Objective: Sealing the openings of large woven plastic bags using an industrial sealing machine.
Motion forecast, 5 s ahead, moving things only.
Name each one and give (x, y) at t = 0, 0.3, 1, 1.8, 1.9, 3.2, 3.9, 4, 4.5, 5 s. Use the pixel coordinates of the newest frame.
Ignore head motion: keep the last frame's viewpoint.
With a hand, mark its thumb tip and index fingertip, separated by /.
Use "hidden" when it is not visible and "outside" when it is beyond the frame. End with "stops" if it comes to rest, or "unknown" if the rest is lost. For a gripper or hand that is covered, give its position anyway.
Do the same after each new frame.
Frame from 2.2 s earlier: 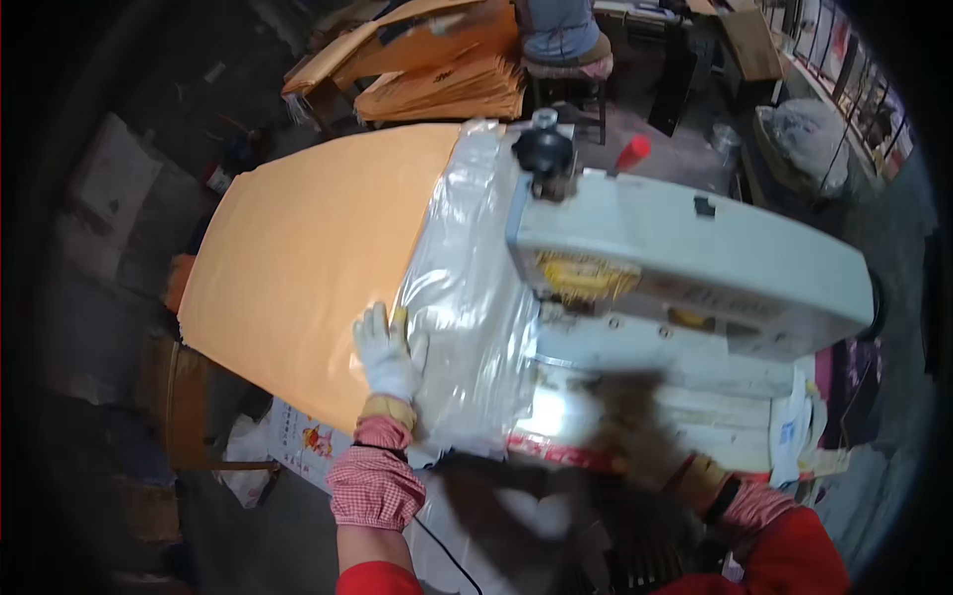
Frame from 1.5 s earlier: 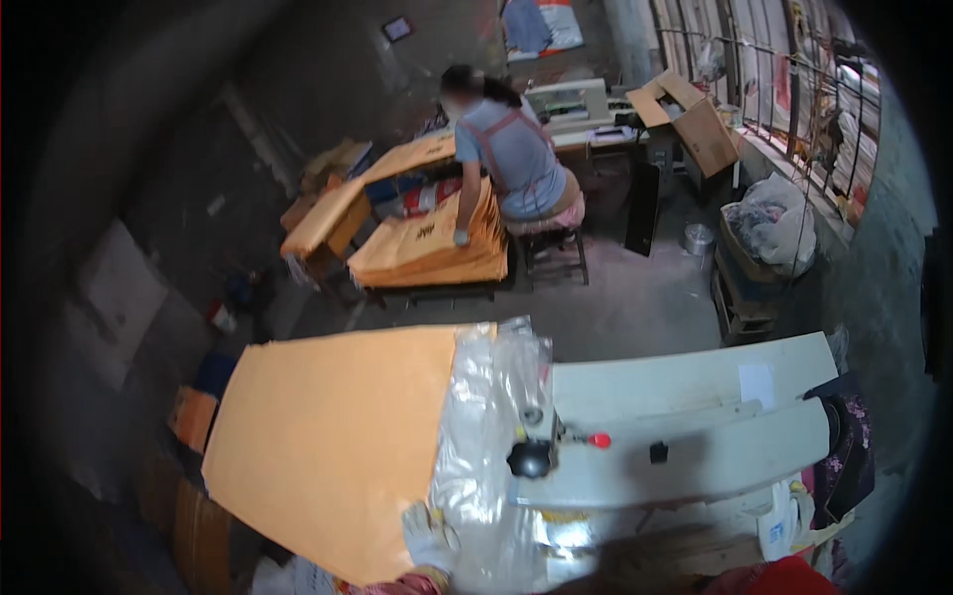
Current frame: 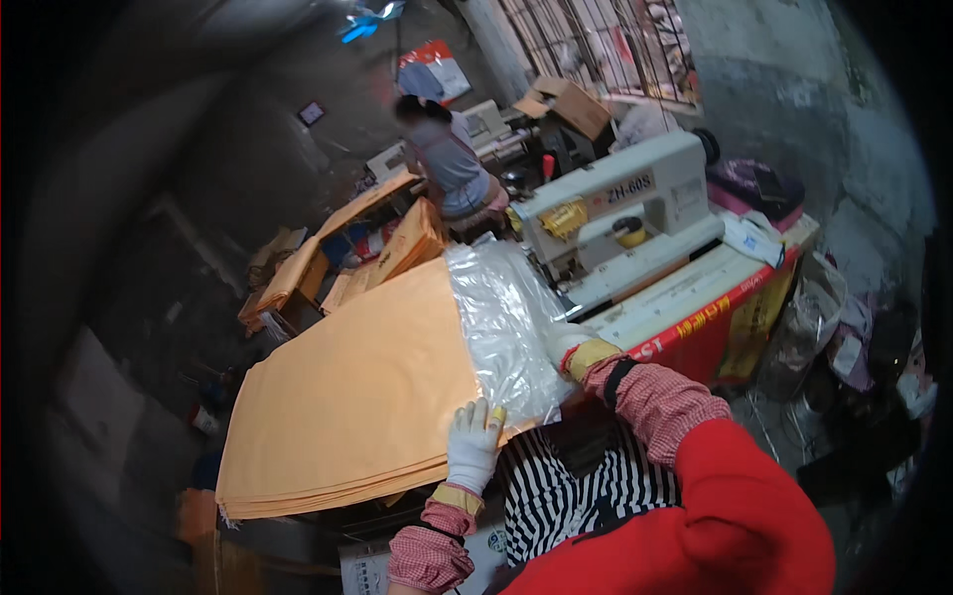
orange woven bag with clear liner: (387, 387) (377, 403) (399, 315) (399, 315) (399, 315) (399, 315) (351, 315) (344, 316) (338, 334) (328, 342)
left hand: (501, 432)/(499, 411) (482, 465)/(487, 448) (501, 477)/(504, 451) (445, 334)/(452, 334) (445, 335)/(452, 335) (462, 307)/(459, 290) (409, 299)/(419, 293) (404, 298)/(415, 292) (411, 302)/(417, 295) (402, 291)/(405, 287)
right hand: (552, 354)/(552, 339) (556, 382)/(552, 378) (505, 311)/(523, 287) (516, 318)/(523, 292) (518, 318)/(526, 291) (504, 288)/(510, 282) (462, 270)/(474, 241) (448, 259)/(462, 233) (510, 286)/(515, 279) (423, 289)/(434, 291)

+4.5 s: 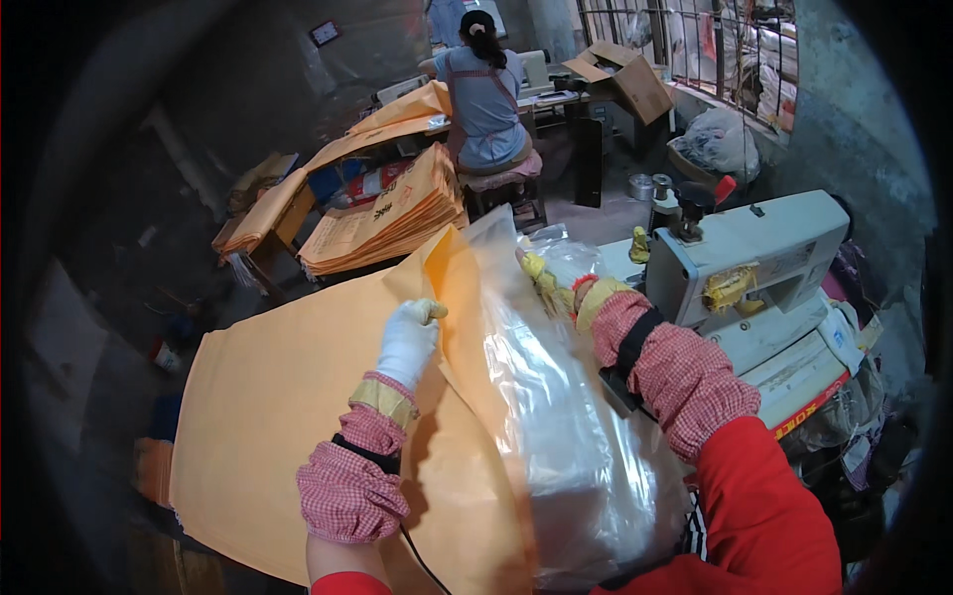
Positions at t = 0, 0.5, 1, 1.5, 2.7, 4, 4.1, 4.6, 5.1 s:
orange woven bag with clear liner: (320, 409) (304, 428) (345, 471) (353, 470) (401, 551) (634, 464) (621, 469) (605, 453) (604, 459)
left hand: (433, 321)/(441, 310) (422, 307)/(426, 297) (338, 284)/(341, 297) (260, 310)/(267, 330) (187, 501)/(180, 507) (601, 299)/(605, 292) (603, 320)/(606, 317) (610, 336)/(613, 331) (597, 304)/(597, 295)
right hand: (581, 321)/(584, 307) (455, 307)/(468, 307) (468, 281)/(472, 269) (443, 481)/(435, 470) (508, 393)/(514, 383) (687, 512)/(675, 512) (699, 518)/(687, 515) (701, 519)/(695, 507) (679, 467)/(675, 459)

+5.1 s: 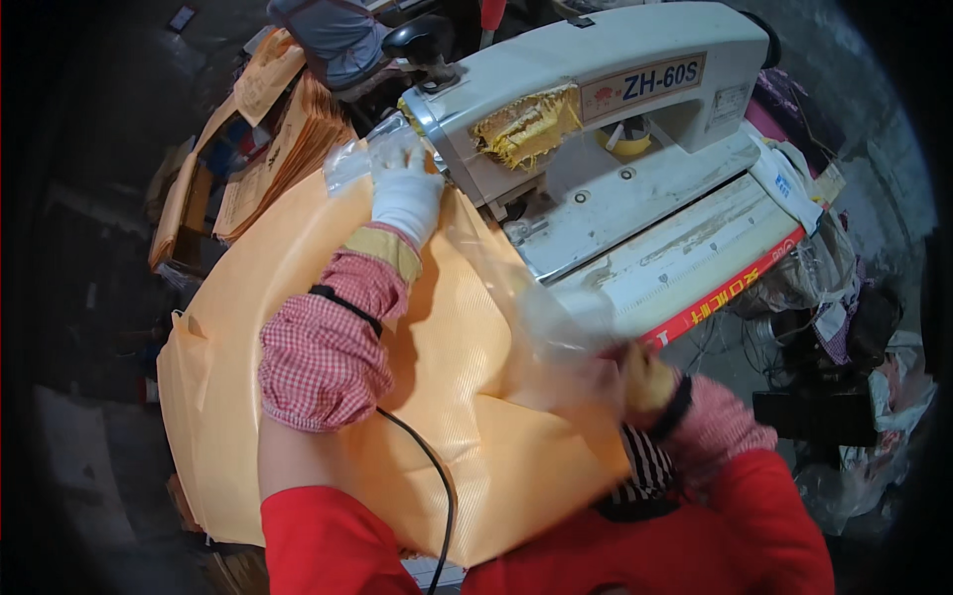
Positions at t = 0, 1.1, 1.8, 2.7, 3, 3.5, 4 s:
orange woven bag with clear liner: (417, 379) (457, 296) (434, 391) (399, 323) (392, 341) (391, 329) (373, 225)
left hand: (432, 189)/(433, 177) (624, 489)/(580, 480) outside (567, 506)/(544, 495) (487, 559)/(460, 543) (594, 562)/(575, 542) (597, 450)/(571, 419)
right hand: (564, 362)/(563, 349) (504, 262)/(503, 257) (520, 406)/(514, 399) (491, 290)/(498, 280) (494, 310)/(498, 310) (446, 270)/(456, 286) (403, 240)/(410, 254)

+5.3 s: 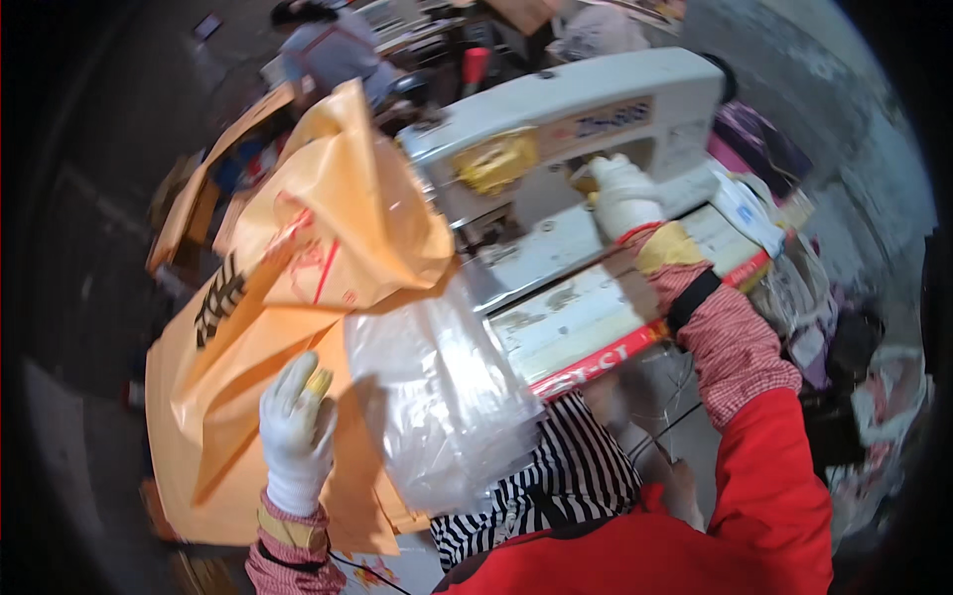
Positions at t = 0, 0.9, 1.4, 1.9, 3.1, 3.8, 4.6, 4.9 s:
orange woven bag with clear liner: (298, 268) (280, 348) (268, 405) (275, 376) (286, 411) (282, 370) (275, 320) (277, 329)
white pen: hidden (633, 198) (475, 358) (406, 415) (392, 437) (448, 381) (586, 166) (594, 172)
left hand: (328, 402)/(328, 376) (373, 537)/(352, 528) (361, 528)/(354, 525) (381, 453)/(373, 442) (382, 462)/(369, 464) (386, 460)/(377, 455) (338, 491)/(334, 480) (307, 535)/(300, 527)
right hand: (602, 192)/(600, 172) (621, 197)/(627, 183) (519, 328)/(495, 323) (388, 416)/(383, 411) (388, 442)/(394, 432) (444, 373)/(445, 363) (607, 176)/(614, 168) (634, 201)/(654, 177)

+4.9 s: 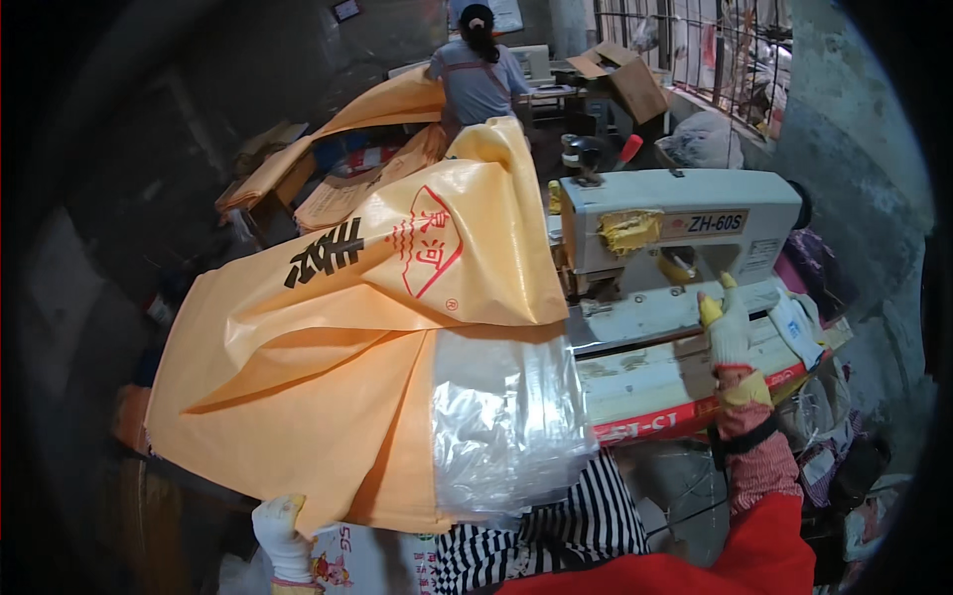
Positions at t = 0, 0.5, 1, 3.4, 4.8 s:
orange woven bag with clear liner: (357, 312) (349, 378) (341, 382) (344, 424) (304, 552)
left hand: (301, 514)/(298, 504) (249, 533)/(247, 525) (228, 465)/(189, 427) (330, 575)/(330, 563) outside
right hand: (695, 295)/(715, 278) (492, 451)/(475, 399) (555, 419)/(553, 400) (530, 423)/(523, 397) (477, 527)/(440, 525)

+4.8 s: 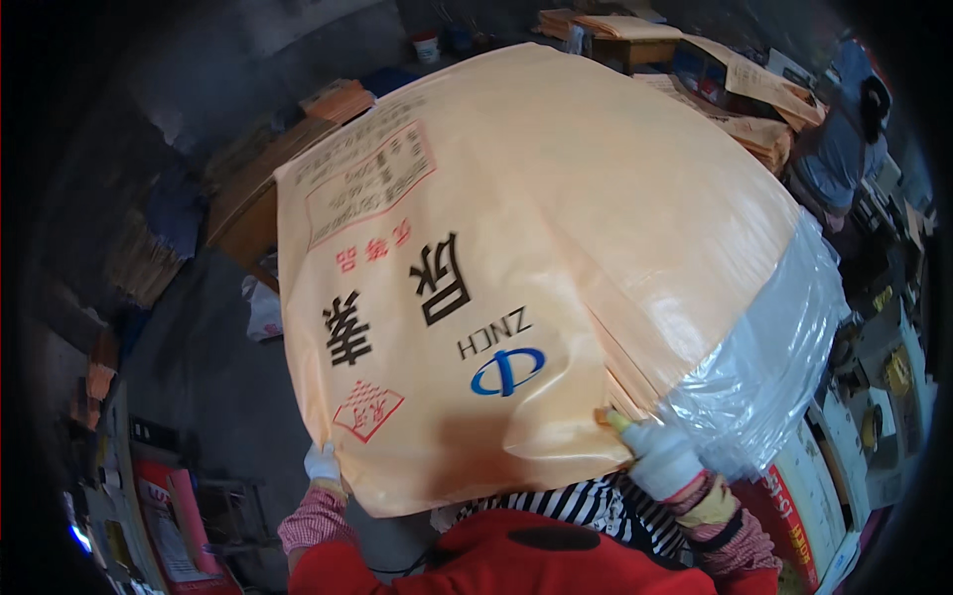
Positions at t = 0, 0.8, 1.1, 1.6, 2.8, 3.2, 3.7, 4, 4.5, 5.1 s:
orange woven bag with clear liner: (424, 305) (436, 333) (400, 341) (421, 347) stops
orange woven bag with clear liner: (655, 223) (655, 223) (655, 223) (655, 223) (630, 155) (618, 141) (661, 189) (680, 184) (653, 188) (638, 181)
left hand: (329, 441)/(326, 438) (379, 440)/(382, 442) (392, 443)/(387, 443) (391, 327)/(389, 328) (771, 177)/(779, 185) (794, 171)/(783, 174) (795, 89)/(796, 105) (797, 94)/(796, 105) (798, 103)/(787, 108) (612, 77)/(616, 76)
right hand: (632, 447)/(611, 415) (576, 371)/(579, 349) (547, 386)/(549, 360) (699, 387)/(697, 353) (805, 234)/(803, 246) (778, 196)/(782, 205) (772, 213)/(773, 202) (676, 352)/(663, 339) (786, 251)/(797, 243) (771, 217)/(778, 212)

